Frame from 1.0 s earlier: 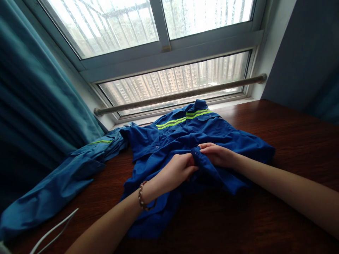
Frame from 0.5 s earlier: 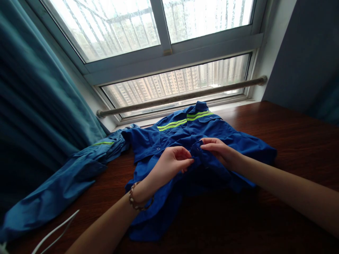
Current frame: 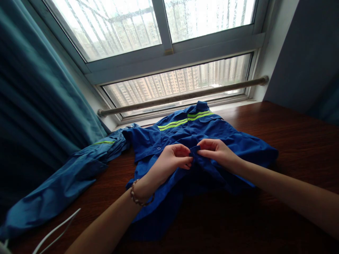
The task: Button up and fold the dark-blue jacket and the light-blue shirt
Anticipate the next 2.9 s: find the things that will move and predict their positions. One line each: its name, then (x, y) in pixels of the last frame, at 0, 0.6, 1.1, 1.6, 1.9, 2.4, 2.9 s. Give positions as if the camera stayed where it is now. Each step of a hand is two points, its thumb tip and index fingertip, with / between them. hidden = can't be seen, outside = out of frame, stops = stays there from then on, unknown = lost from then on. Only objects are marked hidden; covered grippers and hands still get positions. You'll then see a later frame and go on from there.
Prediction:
left hand: (196, 159)/(193, 155) (197, 162)/(194, 158) (196, 161)/(193, 157) (194, 166)/(195, 161) (198, 156)/(197, 160) (194, 155)/(193, 155) (193, 157)/(191, 155)
right hand: (198, 152)/(197, 151) (196, 160)/(196, 158) (198, 149)/(197, 156) (194, 160)/(196, 160) (196, 161)/(199, 160) (194, 161)/(199, 159) (193, 161)/(199, 157)

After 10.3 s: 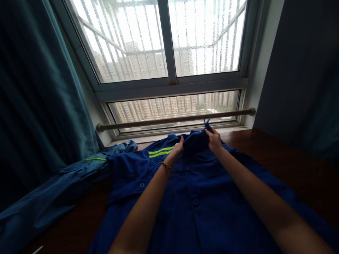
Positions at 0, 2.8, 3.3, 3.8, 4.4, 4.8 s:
left hand: (183, 136)/(186, 145) (154, 154)/(154, 152) (152, 153)/(150, 151) (183, 154)/(179, 150) (179, 153)/(174, 149) (174, 152)/(168, 150)
right hand: (203, 131)/(202, 129) (216, 140)/(215, 136) unknown

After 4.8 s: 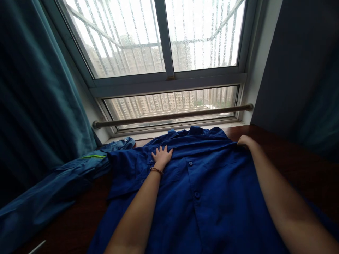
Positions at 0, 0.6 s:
left hand: (172, 148)/(167, 146) (166, 150)/(157, 148)
right hand: (237, 142)/(238, 142) (213, 139)/(218, 136)

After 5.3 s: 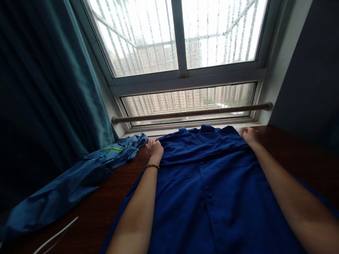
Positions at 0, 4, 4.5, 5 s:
dark-blue jacket: (207, 183) (205, 181) (205, 171) (214, 178)
left hand: (161, 144)/(161, 142) (162, 143)/(157, 145) (161, 120)/(158, 120) (151, 151)/(148, 147)

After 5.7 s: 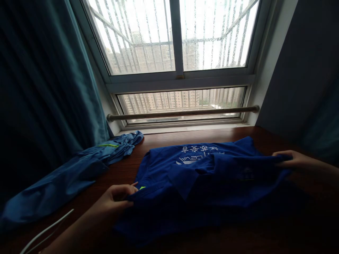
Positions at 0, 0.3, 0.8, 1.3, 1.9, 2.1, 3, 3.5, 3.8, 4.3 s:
dark-blue jacket: (207, 183) (207, 185) (207, 185) (221, 181) (233, 178) (243, 179) (294, 169) stops
right hand: (275, 166)/(273, 165) (292, 177)/(290, 181) (235, 189)/(217, 169) (231, 206)/(220, 180) (175, 201)/(181, 175) (182, 188)/(188, 168) (236, 155)/(240, 148) (230, 155)/(233, 150) (200, 148)/(206, 143) (196, 150)/(205, 145)

